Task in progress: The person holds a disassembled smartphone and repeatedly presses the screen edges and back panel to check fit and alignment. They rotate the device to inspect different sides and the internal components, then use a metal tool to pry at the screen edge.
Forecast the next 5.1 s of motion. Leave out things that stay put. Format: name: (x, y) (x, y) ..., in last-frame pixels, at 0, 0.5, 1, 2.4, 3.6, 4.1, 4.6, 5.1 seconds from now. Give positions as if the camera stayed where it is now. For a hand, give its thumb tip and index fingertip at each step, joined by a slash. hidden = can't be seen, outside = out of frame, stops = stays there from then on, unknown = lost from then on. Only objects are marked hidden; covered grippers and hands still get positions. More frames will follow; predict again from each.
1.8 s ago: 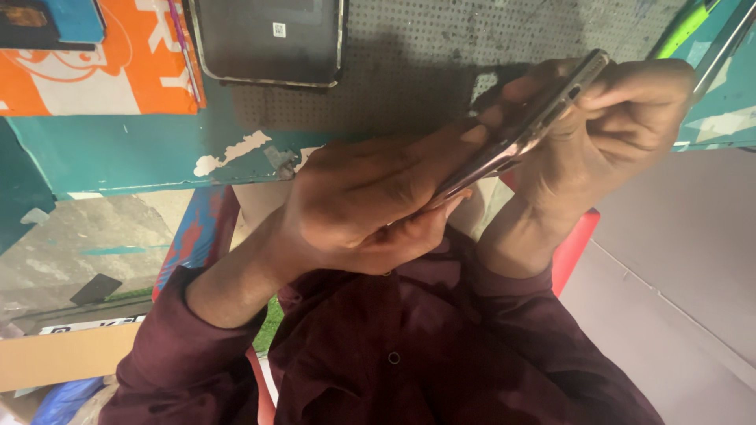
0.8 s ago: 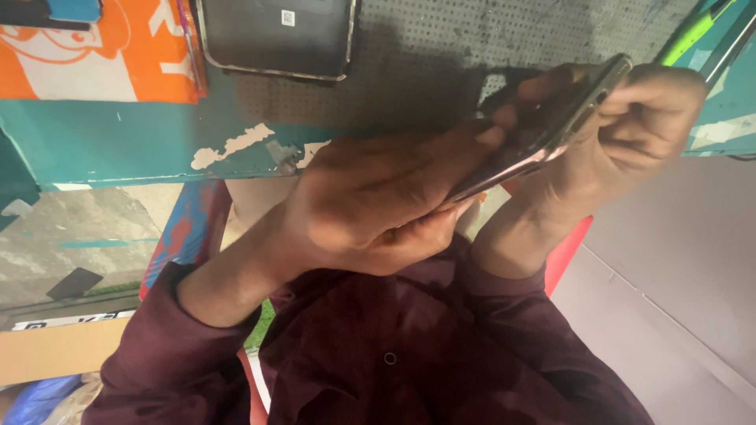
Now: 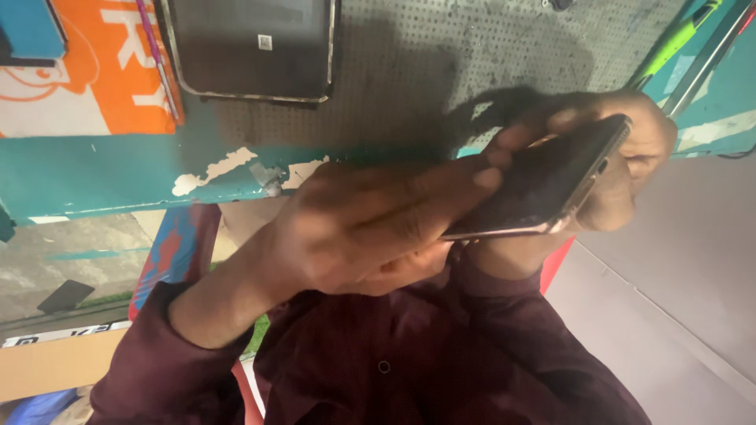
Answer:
disassembled rose-gold smartphone: (526, 189) (525, 190) (528, 199) (533, 219) (532, 216) (531, 210) (531, 215) (533, 219)
left hand: (449, 219)/(482, 177) (437, 210)/(473, 179) (446, 223)/(476, 187) (456, 246)/(480, 206) (455, 242)/(477, 204) (444, 230)/(473, 199) (455, 247)/(475, 206) (457, 254)/(481, 201)
right hand: (622, 165)/(573, 122) (591, 171)/(572, 122) (566, 242)/(556, 137) (587, 215)/(561, 159) (585, 212)/(560, 151) (589, 194)/(549, 138) (597, 213)/(568, 153) (599, 216)/(560, 154)

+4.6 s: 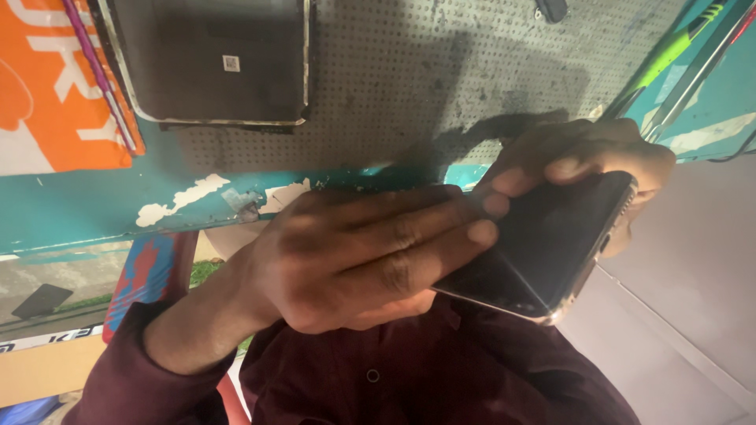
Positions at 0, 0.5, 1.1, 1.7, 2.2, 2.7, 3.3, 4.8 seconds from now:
right hand: (596, 236)/(567, 174) (597, 239)/(559, 175) (612, 240)/(557, 181) (567, 259)/(571, 164) (559, 198)/(517, 153) (566, 233)/(552, 156) (560, 226)/(535, 150) (578, 221)/(554, 170)

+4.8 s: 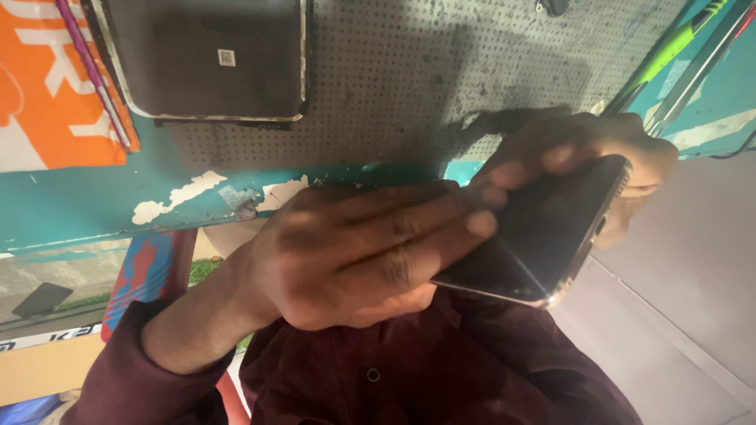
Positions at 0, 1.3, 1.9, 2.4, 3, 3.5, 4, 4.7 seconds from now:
disassembled rose-gold smartphone: (526, 228) (429, 172) (473, 174) (479, 201) (493, 185) (467, 160) (457, 252) (482, 237)
left hand: (438, 254)/(467, 228) (312, 226)/(357, 121) (354, 264)/(377, 173) (364, 301)/(394, 210) (388, 300)/(402, 211) (395, 277)/(389, 159) (368, 396)/(412, 287) (363, 265)/(353, 204)
right hand: (579, 212)/(554, 161) (555, 104)/(569, 26) (591, 177)/(623, 57) (584, 172)/(594, 101) (564, 125)/(557, 106) (544, 172)/(573, 102) (598, 261)/(613, 176) (653, 370)/(650, 285)

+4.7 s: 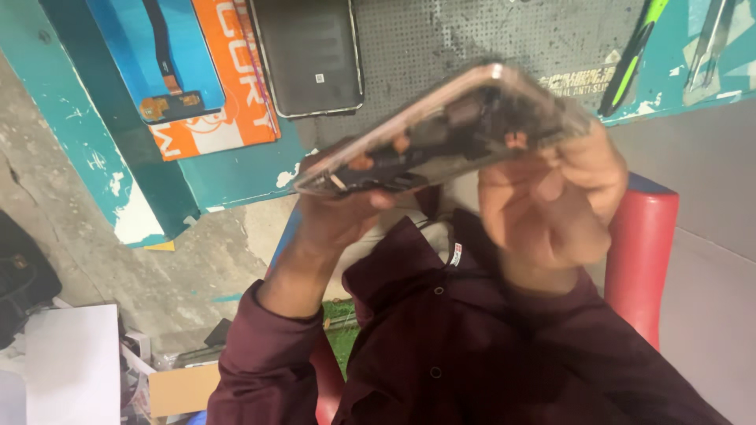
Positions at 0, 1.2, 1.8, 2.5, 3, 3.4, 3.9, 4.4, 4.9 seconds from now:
disassembled rose-gold smartphone: (443, 136) (482, 176) (488, 223) (490, 240) (490, 235) (483, 219) (471, 181) (482, 185) (499, 207)
left hand: (384, 201)/(375, 157) (447, 234)/(445, 216) (442, 237)/(446, 193) (439, 234)/(442, 204) (439, 233)/(435, 195) (428, 234)/(432, 193) (430, 229)/(428, 222) (431, 233)/(429, 202) (436, 239)/(442, 191)
right hand: (571, 183)/(541, 113) (556, 150)/(522, 110) (566, 183)/(522, 162) (568, 198)/(525, 184) (580, 196)/(516, 172) (570, 181)/(515, 150) (555, 180)/(520, 108) (578, 173)/(524, 118) (583, 179)/(533, 137)

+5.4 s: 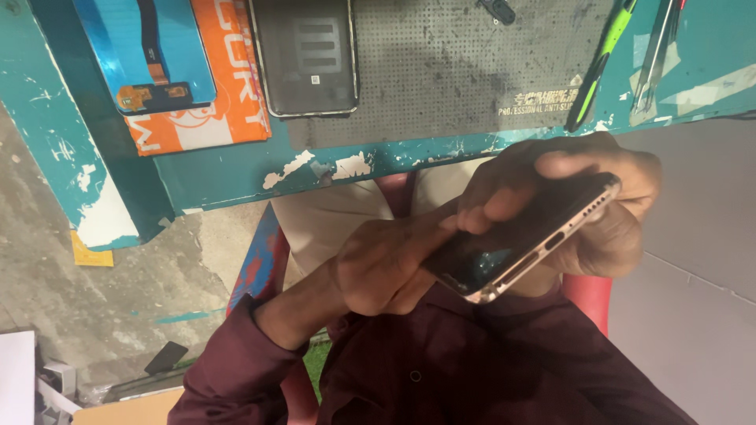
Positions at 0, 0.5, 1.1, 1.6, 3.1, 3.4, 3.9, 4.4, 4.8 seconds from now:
disassembled rose-gold smartphone: (510, 238) (517, 248) (519, 254) (520, 252) (523, 259) (520, 257) (518, 245) stops
left hand: (444, 248)/(449, 214) (453, 255)/(449, 220) (450, 258)/(451, 221) (452, 261)/(455, 225) (433, 242)/(452, 214) (425, 238)/(448, 213) (422, 237)/(442, 210) stops
right hand: (598, 198)/(552, 163) (593, 214)/(555, 191) (605, 230)/(562, 184) (598, 223)/(560, 189) (594, 231)/(563, 198) (594, 222)/(557, 192) (595, 217)/(557, 190) (579, 226)/(550, 192) (598, 210)/(553, 184)

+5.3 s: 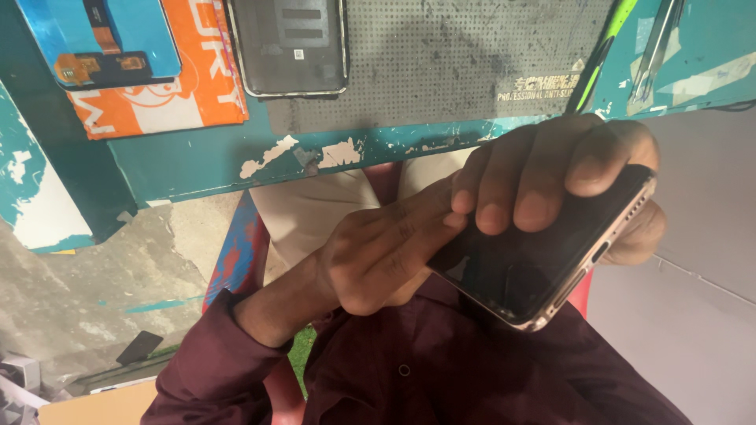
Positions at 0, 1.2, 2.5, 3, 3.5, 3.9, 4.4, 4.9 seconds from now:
disassembled rose-gold smartphone: (535, 246) (535, 252) (535, 261) (534, 260) (530, 261) (518, 229) (458, 141) (443, 131)
left hand: (424, 231)/(447, 204) (424, 230)/(451, 202) (425, 229)/(450, 206) (421, 229)/(448, 209) (422, 232)/(450, 208) (433, 234)/(446, 198) (435, 204)/(437, 162) (427, 190)/(436, 158)
right hand: (623, 218)/(586, 188) (642, 195)/(597, 183) (617, 238)/(596, 189) (634, 213)/(591, 196) (604, 226)/(576, 190) (585, 201)/(572, 167) (536, 93)/(509, 59) (525, 83)/(486, 45)

